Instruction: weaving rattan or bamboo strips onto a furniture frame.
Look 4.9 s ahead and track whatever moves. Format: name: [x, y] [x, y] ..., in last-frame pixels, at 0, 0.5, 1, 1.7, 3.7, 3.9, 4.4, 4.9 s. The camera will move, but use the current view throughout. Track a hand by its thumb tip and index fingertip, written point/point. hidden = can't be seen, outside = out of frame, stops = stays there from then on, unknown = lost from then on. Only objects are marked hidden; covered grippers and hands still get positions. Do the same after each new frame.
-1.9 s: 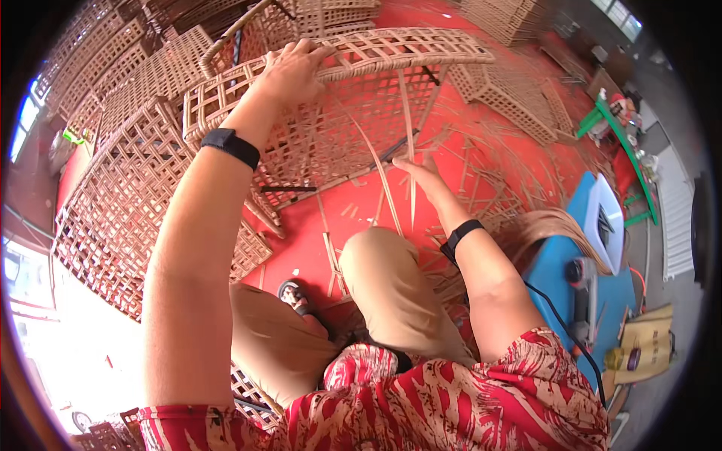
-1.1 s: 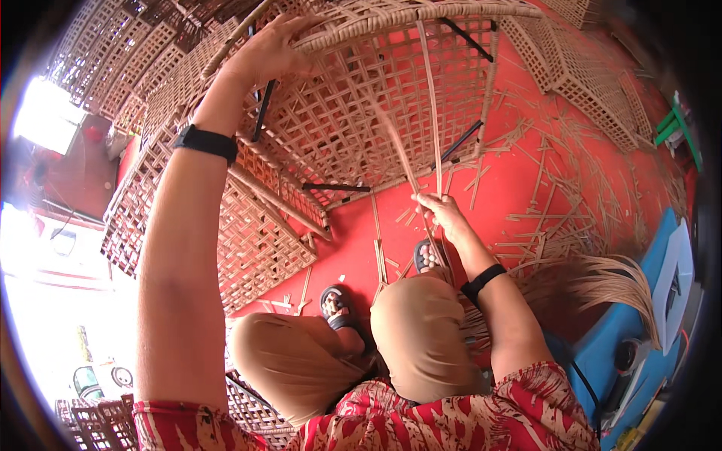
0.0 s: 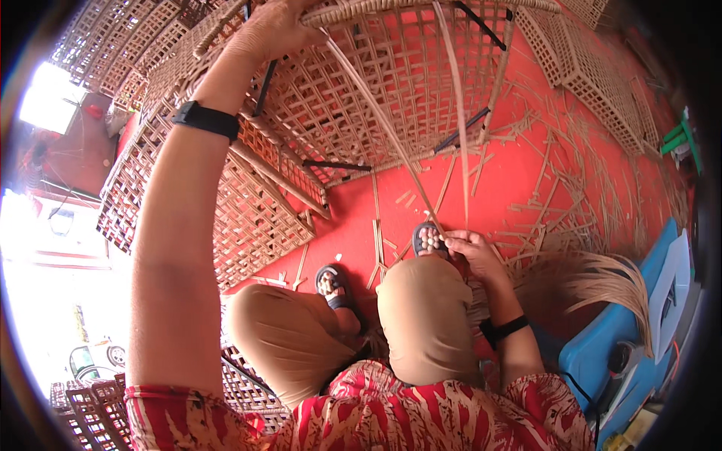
woven rattan furniture frame: [378, 79] [434, 101] [444, 150] [241, 94] [360, 325] [346, 326] [352, 338] [352, 338]
long tan rattan strip: [389, 133] [392, 159] hidden hidden [429, 229] [429, 248] [473, 258] [481, 295]
left hand: [322, 40]/outside [383, 42]/outside [283, 32]/outside [84, 137]/[53, 109] [325, 134]/[310, 98] [325, 126]/[310, 93] [442, 269]/[437, 238] [471, 304]/[471, 280]
right hand: [450, 239]/[444, 236] [439, 233]/[434, 233] [449, 223]/[455, 235] [516, 114]/[514, 111] [512, 204]/[507, 179] [512, 253]/[520, 239] [499, 299]/[508, 284] [496, 321]/[504, 296]

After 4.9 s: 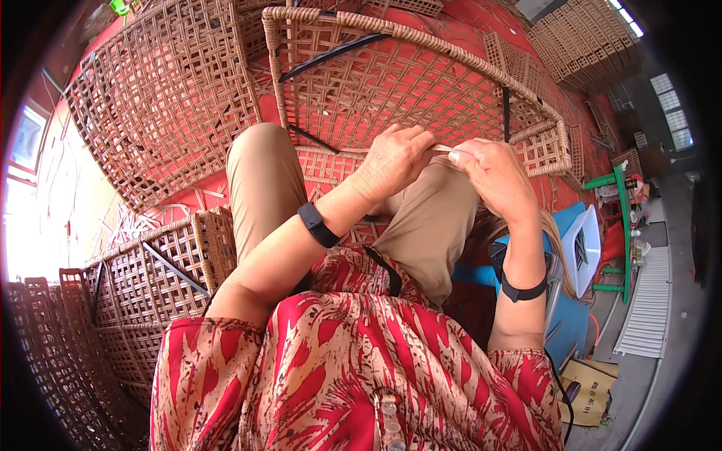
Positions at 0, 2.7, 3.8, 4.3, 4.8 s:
long tan rattan strip: [442, 149] hidden [549, 101] [562, 144] [487, 211]
left hand: [435, 155]/[438, 134] [369, 101]/[351, 79] [332, 222]/[329, 218] [311, 227]/[310, 223] [357, 140]/[353, 142]

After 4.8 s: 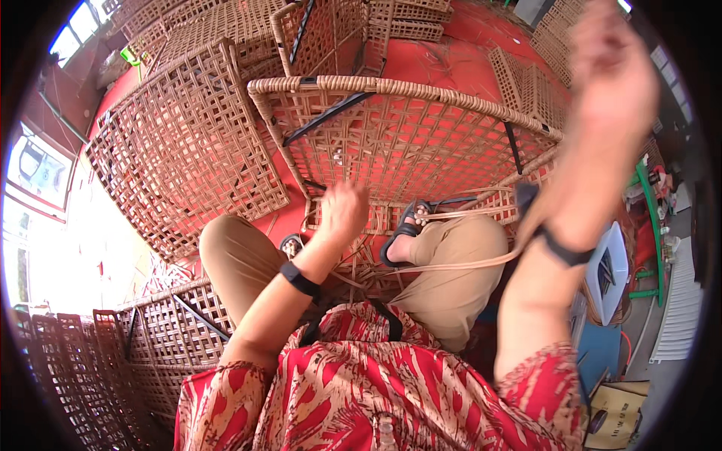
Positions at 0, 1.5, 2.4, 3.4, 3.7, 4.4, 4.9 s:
woven rattan furniture frame: [404, 150] [416, 204] [425, 205] [423, 200] [417, 206] [417, 209] [413, 201]
long tan rattan strip: [479, 263] [367, 254] [376, 239] [373, 235] hidden hidden hidden
left hand: [362, 194]/[359, 196] [384, 169]/[373, 169] [359, 178]/[374, 170] [359, 177]/[377, 169] [362, 183]/[377, 175] [356, 184]/[373, 175] [361, 179]/[371, 172]
right hand: [612, 16]/outside [388, 218]/[394, 202] [388, 228]/[385, 210] [384, 232]/[379, 220] [395, 263]/[395, 243] [385, 257]/[402, 225] [391, 233]/[385, 217]

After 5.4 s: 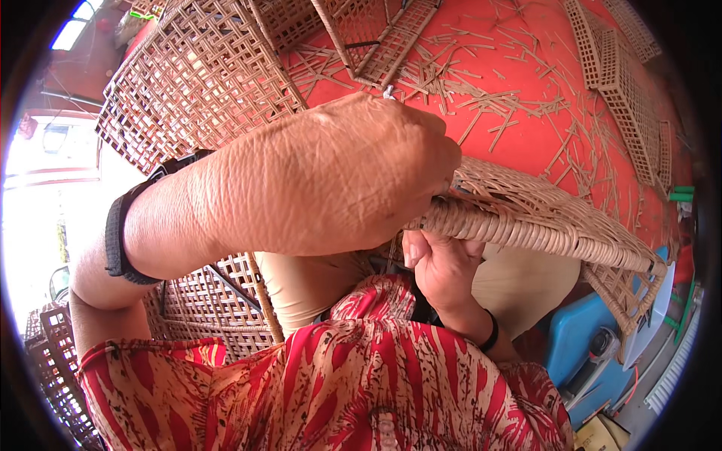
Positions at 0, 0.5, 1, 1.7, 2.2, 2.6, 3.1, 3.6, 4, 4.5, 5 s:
woven rattan furniture frame: [474, 201] [475, 192] [471, 182] [492, 171] [483, 83] stops
long tan rattan strip: [394, 254] [341, 395] [326, 436] [368, 345] [309, 233] [291, 194] [393, 188] [323, 270] [520, 335] [335, 370] [402, 217]
left hand: [406, 184]/[420, 174] [427, 179]/[418, 166] [434, 182]/[426, 164] [451, 147]/[441, 122] unknown
right hand: [423, 221]/[429, 192] [435, 215]/[427, 220] [444, 207]/[440, 212] [446, 159]/[437, 158] outside unknown

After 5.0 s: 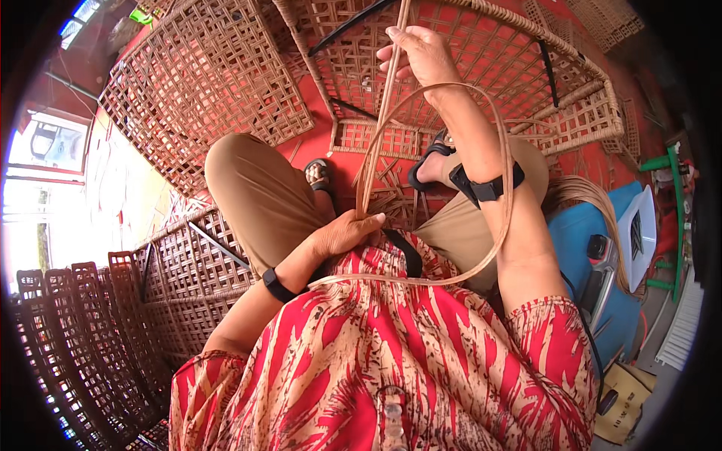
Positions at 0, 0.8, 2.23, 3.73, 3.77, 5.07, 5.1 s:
long tan rattan strip: [378, 141] [426, 277] [406, 25] stops
long tan rattan strip: hidden hidden [523, 84] [602, 95] [600, 94] [591, 112] [585, 116]
left hand: [386, 217]/[374, 243] [358, 223]/[351, 201] [426, 107]/[416, 100] [561, 131]/[557, 134] [564, 53]/[567, 84] [503, 265]/[516, 244] [517, 236]/[527, 214]
right hand: [391, 29]/[385, 39] [482, 70]/[480, 61] [584, 72]/[575, 58] [613, 42]/[605, 20] [610, 51]/[604, 26] unknown

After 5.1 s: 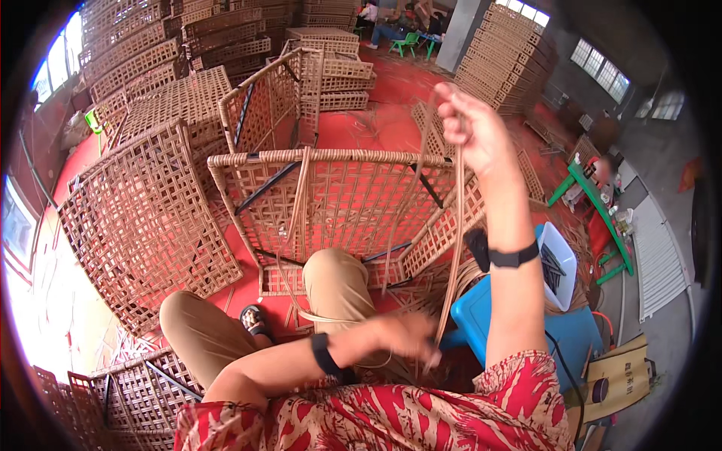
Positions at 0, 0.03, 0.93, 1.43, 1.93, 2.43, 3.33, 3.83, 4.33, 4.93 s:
woven rattan furniture frame: [344, 209] [344, 209] [344, 209] [344, 209] [344, 209] [353, 206] [379, 245] [382, 256] [413, 261] [420, 257]
long tan rattan strip: [459, 214] [454, 221] [422, 270] [463, 237] [440, 271] [408, 300] [417, 301] [425, 279] [425, 273] [425, 271]
left hand: [431, 357]/[438, 336] [431, 331]/[438, 311] [425, 297]/[424, 302] [409, 367]/[404, 363] [394, 272]/[392, 261] [387, 169]/[390, 156] [418, 217]/[407, 224] [427, 222]/[408, 222] [425, 217]/[415, 216] [424, 216]/[431, 217]
right hand: [454, 95]/[441, 91] [451, 106]/[437, 102] [429, 230]/[412, 226] [478, 130]/[467, 122] [462, 145]/[452, 137] [399, 193]/[393, 186] [414, 244]/[411, 241] [418, 247]/[413, 242] [416, 254]/[425, 238] [418, 246]/[428, 230]

